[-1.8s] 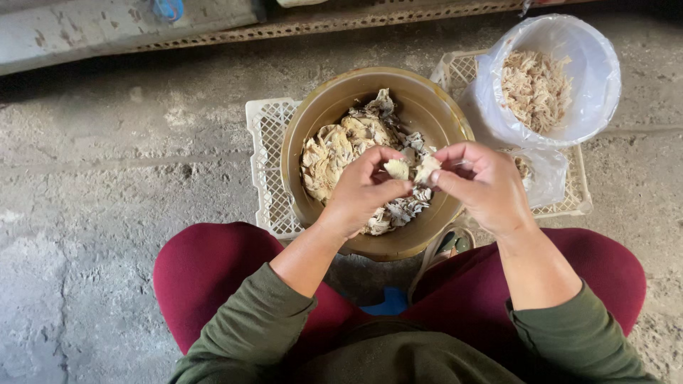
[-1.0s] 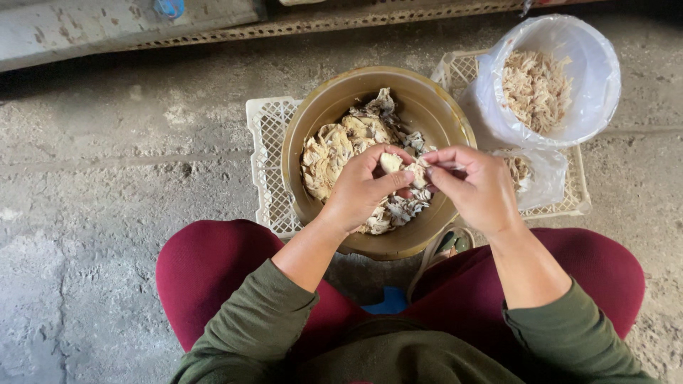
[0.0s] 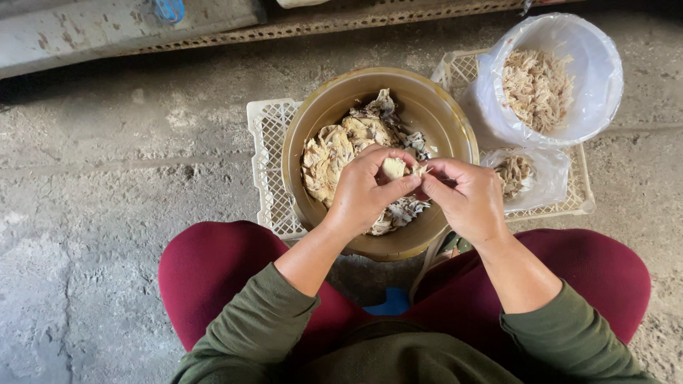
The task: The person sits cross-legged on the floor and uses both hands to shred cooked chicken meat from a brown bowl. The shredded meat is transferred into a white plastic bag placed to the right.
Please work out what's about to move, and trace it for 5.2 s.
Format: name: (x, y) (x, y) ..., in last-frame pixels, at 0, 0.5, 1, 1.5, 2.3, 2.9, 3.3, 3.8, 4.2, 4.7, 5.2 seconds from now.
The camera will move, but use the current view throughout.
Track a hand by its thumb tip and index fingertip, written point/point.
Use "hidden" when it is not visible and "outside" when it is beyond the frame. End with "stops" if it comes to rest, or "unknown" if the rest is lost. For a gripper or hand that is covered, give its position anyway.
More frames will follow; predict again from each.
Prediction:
pale cooked chicken piece: (404, 169) (413, 167) (411, 174) (411, 170) (417, 169) (419, 167) (422, 171) (422, 173) (415, 162) (418, 166) (420, 166)
left hand: (414, 182)/(411, 166) (402, 170)/(407, 160) (417, 183)/(412, 178) (410, 175)/(406, 172) (400, 175)/(407, 159) (405, 177)/(407, 168) (410, 178)/(408, 175) (412, 187)/(405, 157) (410, 188)/(409, 149) (400, 175)/(401, 152) (409, 189)/(400, 168)
right hand: (423, 176)/(422, 169) (438, 158)/(431, 157) (426, 183)/(425, 176) (420, 192)/(415, 165) (419, 180)/(419, 159) (427, 173)/(416, 155) (421, 184)/(420, 163) (436, 171)/(419, 158) (426, 167)/(422, 163) (413, 176)/(409, 151) (409, 172)/(412, 166)

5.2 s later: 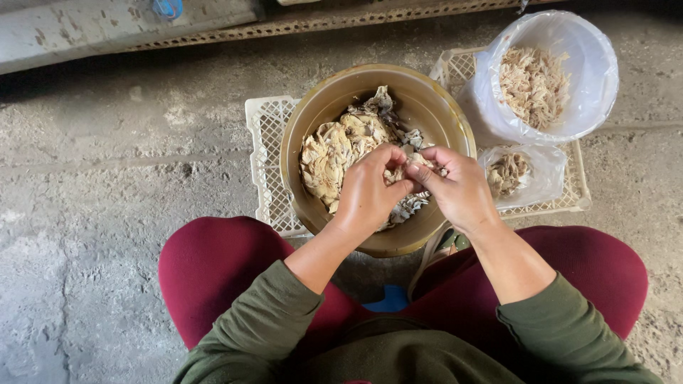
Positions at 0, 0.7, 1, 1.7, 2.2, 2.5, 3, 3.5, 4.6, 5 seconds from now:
pale cooked chicken piece: (420, 163) (421, 166) (415, 167) (420, 160) (423, 171) (425, 168) (421, 171) (423, 169) (428, 165) (659, 76)
left hand: (409, 186)/(401, 165) (405, 176)/(401, 173) (398, 175)/(401, 169) (398, 187)/(418, 164) (403, 175)/(406, 171) (402, 177)/(402, 174) (405, 173)/(407, 170) (401, 172)/(403, 165) (390, 147)/(409, 149) (370, 159)/(380, 154)
right hand: (410, 169)/(412, 163) (436, 162)/(422, 155) (417, 172)/(409, 165) (424, 160)/(421, 153) (417, 177)/(414, 163) (419, 177)/(421, 165) (425, 165)/(414, 162) (417, 180)/(414, 166) (420, 169)/(418, 160) (682, 67)/(676, 70)

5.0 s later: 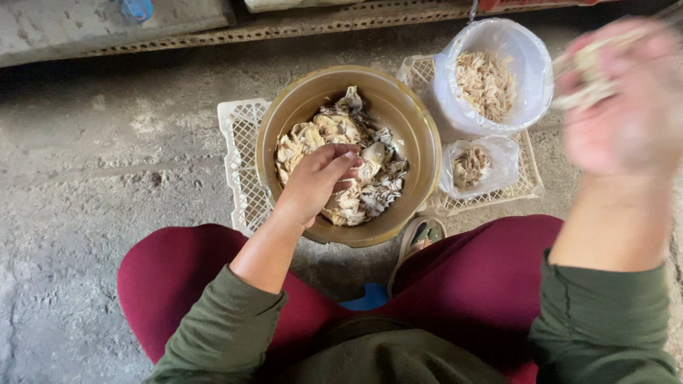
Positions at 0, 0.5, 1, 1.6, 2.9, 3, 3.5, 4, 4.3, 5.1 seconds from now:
small chicken scrap: hidden hidden hidden hidden (486, 53) (493, 54) (525, 50) (531, 62) (526, 85) hidden
left hand: (347, 156)/(356, 153) (358, 166)/(361, 160) (368, 169)/(375, 156) (355, 176)/(355, 161) (357, 174)/(355, 162) (357, 176)/(355, 165) (357, 179)/(357, 167) (355, 181)/(352, 168) (357, 179)/(356, 165) (351, 159)/(351, 143)
right hand: (608, 64)/(603, 67) (593, 45)/(592, 33) (594, 48)/(591, 40) (464, 59)/(467, 52) (490, 55)/(487, 53) (500, 58)/(495, 53) (534, 49)/(528, 51) (538, 62)/(535, 61) (530, 81)/(526, 81) (441, 135)/(436, 133)

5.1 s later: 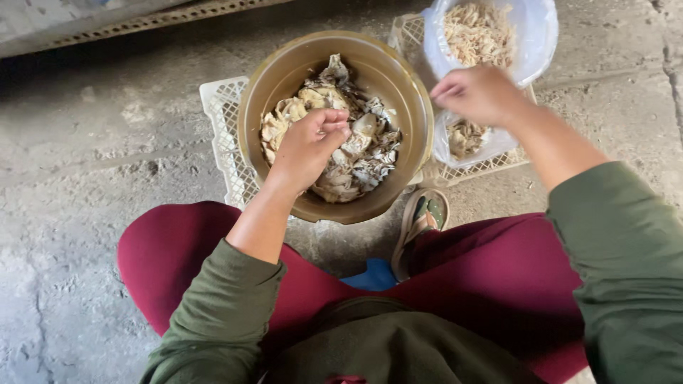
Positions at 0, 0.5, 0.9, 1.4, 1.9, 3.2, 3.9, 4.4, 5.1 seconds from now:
white cooked chicken chunk: hidden hidden (331, 107) (366, 119) (372, 114) (348, 109) (351, 112) (353, 117) (359, 106)
left hand: (343, 133)/(344, 116) (325, 121)/(324, 107) (324, 129)/(321, 108) (360, 126)/(357, 119) (359, 123)/(358, 113) (350, 119)/(349, 105) (345, 119)/(341, 99) (356, 129)/(354, 114) (340, 113)/(343, 103)
right hand: (442, 101)/(437, 99) (331, 156)/(328, 138) (337, 118)/(334, 110) (372, 131)/(370, 113) (385, 126)/(381, 112) (372, 128)/(372, 122) (367, 142)/(370, 130) (367, 136)/(370, 121) (389, 102)/(383, 98)

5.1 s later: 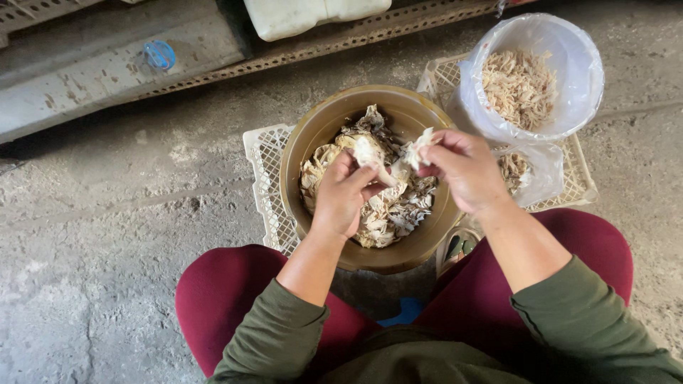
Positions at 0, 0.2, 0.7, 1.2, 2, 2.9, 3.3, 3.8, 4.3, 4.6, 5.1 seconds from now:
white cooked chicken chunk: (391, 155) (388, 163) (390, 167) (389, 166) (402, 162) (412, 166) (413, 166) (411, 162) (410, 167) (415, 165) (418, 164)
left hand: (373, 163)/(375, 151) (388, 175)/(383, 159) (395, 182)/(396, 176) (391, 179)/(397, 170) (381, 172)/(392, 163) (401, 181)/(400, 170) (396, 175)/(396, 170) (390, 173)/(390, 169) (395, 180)/(398, 174) (401, 179)/(399, 171) (393, 182)/(388, 171)
right hand: (420, 151)/(414, 147) (411, 175)/(405, 170) (416, 160)/(417, 156) (406, 184)/(405, 172) (415, 164)/(412, 157) (416, 176)/(411, 164) (419, 165)/(420, 159) (417, 167)/(415, 157) (414, 179)/(413, 171) (417, 169)/(415, 162) (420, 170)/(415, 161)

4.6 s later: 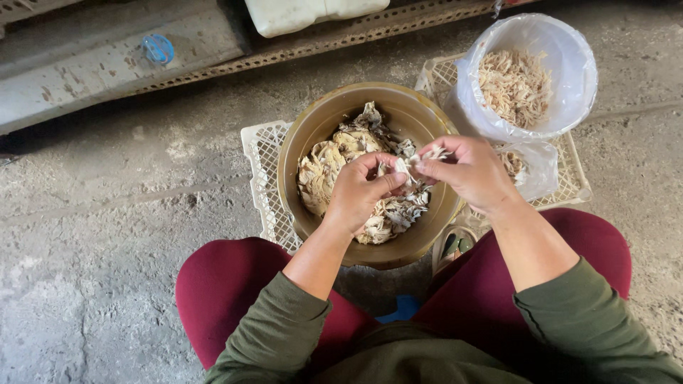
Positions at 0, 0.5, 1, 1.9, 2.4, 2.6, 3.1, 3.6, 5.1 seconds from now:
white cooked chicken chunk: (416, 162) (420, 161) (416, 165) (411, 165) (419, 155) (440, 154) (426, 163) (433, 155) hidden
right hand: (419, 166)/(417, 159) (421, 166)/(417, 158) (412, 180)/(413, 168) (409, 178)/(409, 164) (419, 164)/(414, 156) (441, 152)/(433, 144) (420, 178)/(417, 165) (422, 165)/(417, 156) (406, 176)/(402, 160)

